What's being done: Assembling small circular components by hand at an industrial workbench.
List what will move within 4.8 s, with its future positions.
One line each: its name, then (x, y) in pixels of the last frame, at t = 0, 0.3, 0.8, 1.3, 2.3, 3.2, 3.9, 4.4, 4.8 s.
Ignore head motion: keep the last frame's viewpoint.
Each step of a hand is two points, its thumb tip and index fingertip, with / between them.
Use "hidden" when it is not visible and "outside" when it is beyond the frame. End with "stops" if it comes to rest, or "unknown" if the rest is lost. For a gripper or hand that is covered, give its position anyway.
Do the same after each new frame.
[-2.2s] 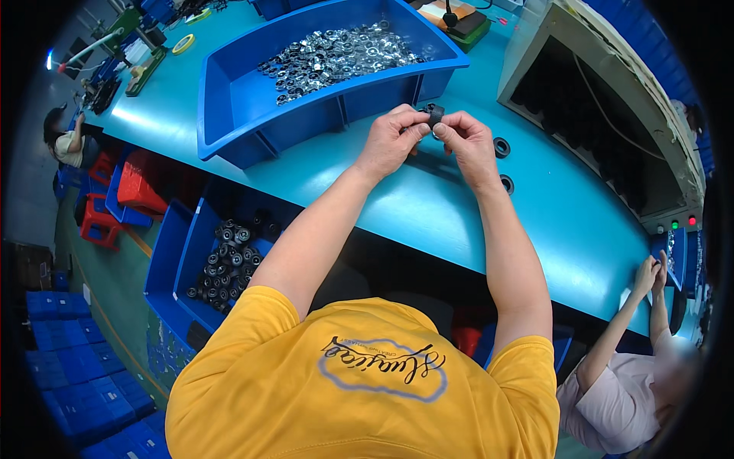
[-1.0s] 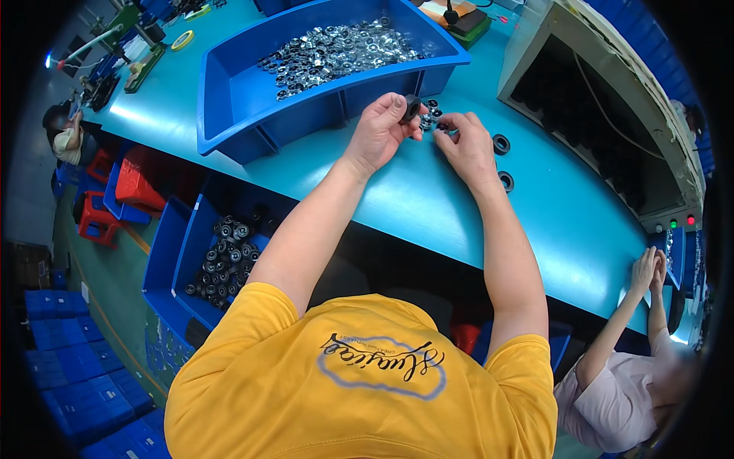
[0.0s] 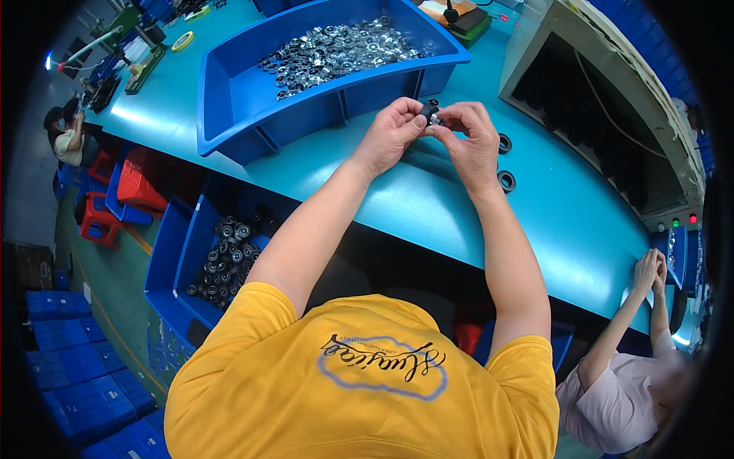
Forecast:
silver metal bearing insert: (435, 119) (427, 124) (419, 119) (422, 118) (427, 117) (435, 121) stops
left hand: (424, 116)/(427, 111) (433, 127)/(430, 113) (430, 122)/(431, 104) (431, 119)/(438, 109) (424, 112)/(434, 100) (430, 135)/(437, 108) (429, 138)/(435, 106) (436, 136)/(439, 102) (437, 136)/(442, 101)
right hand: (433, 128)/(443, 115) (430, 132)/(438, 116) (430, 125)/(434, 108) (431, 120)/(429, 116) (432, 120)/(430, 113) (431, 119)/(433, 118) (430, 120)/(435, 117) stops

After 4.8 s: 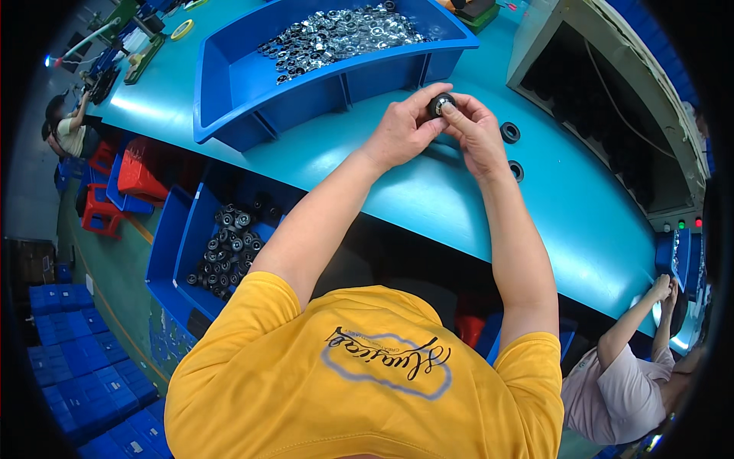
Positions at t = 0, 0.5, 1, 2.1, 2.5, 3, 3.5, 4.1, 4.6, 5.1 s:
left hand: (443, 123)/(449, 87) (444, 126)/(447, 90) (440, 128)/(450, 94) (434, 128)/(449, 97) (436, 127)/(448, 94) (442, 128)/(449, 100) (441, 112)/(450, 97) (434, 103)/(443, 96) stops

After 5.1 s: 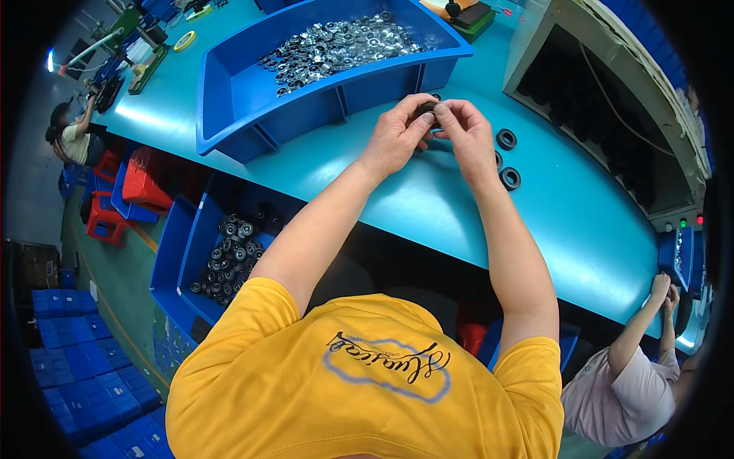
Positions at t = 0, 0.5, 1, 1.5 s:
left hand: (433, 115)/(437, 104) (429, 116)/(438, 107) (440, 133)/(440, 103) (426, 108)/(435, 107)

